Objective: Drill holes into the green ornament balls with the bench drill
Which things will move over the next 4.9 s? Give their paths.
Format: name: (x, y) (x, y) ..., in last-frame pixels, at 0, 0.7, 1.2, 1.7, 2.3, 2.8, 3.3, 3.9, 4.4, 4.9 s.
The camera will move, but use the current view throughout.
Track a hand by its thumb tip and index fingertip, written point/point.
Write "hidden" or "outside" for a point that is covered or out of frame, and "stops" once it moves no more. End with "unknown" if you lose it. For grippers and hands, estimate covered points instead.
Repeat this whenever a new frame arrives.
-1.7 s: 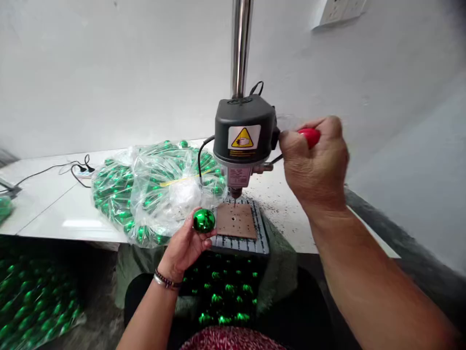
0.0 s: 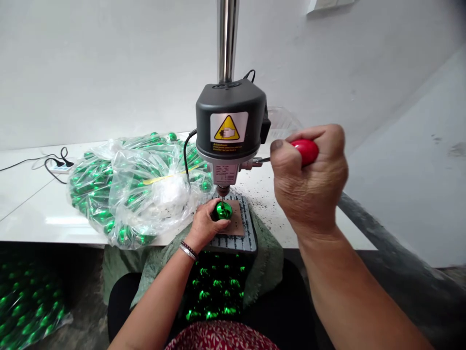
green ornament ball: hidden hidden hidden hidden hidden hidden hidden (154, 214) (194, 231) (213, 209)
drill lever with red knob: (304, 152) (300, 181) (291, 201) (300, 134) (300, 127) (299, 131) (299, 135) stops
left hand: (227, 221)/(225, 202) (227, 222)/(223, 202) (227, 222)/(224, 203) (226, 224)/(222, 209) (155, 217)/(165, 210) (141, 220)/(154, 217) (137, 234)/(138, 236) (159, 227)/(160, 212) (190, 231)/(195, 223) (218, 213)/(214, 204)
right hand: (279, 143)/(288, 147) (277, 170)/(286, 174) (270, 189)/(279, 190) (272, 131)/(284, 137) (274, 125)/(282, 125) (276, 128)/(281, 130) (274, 126)/(281, 128) (274, 125)/(283, 131) (277, 128)/(286, 132) (280, 127)/(290, 133)

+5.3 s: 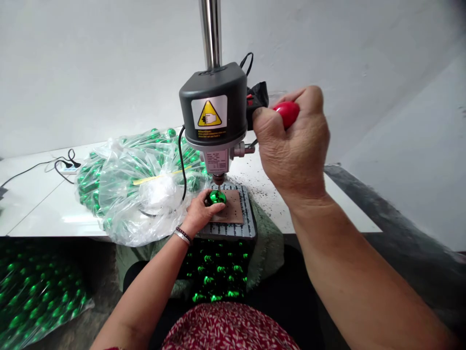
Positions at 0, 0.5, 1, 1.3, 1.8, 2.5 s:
drill lever with red knob: (285, 115) (286, 116) (286, 117) (286, 119) (285, 153) (280, 175)
right hand: (263, 108)/(274, 112) (264, 109)/(275, 117) (260, 111)/(276, 117) (258, 115)/(274, 119) (264, 145)/(272, 150) (259, 165)/(267, 168)

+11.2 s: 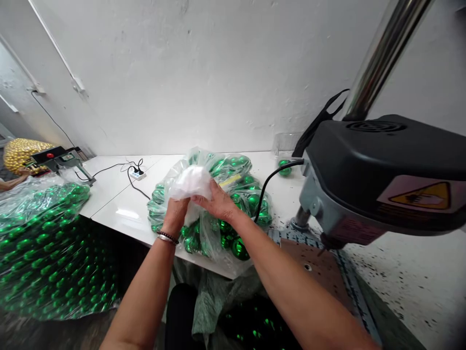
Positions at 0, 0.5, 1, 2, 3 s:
yellow tie strip: (230, 181) (230, 181) (230, 181) (212, 182) (228, 205)
left hand: (193, 200)/(195, 189) (209, 224)/(191, 194) (192, 170)/(185, 164) (199, 187)/(195, 181) (211, 214)/(211, 203)
right hand: (196, 201)/(204, 180) (210, 210)/(221, 193) (197, 164)/(201, 159) (220, 178)/(214, 175) (245, 203)/(239, 199)

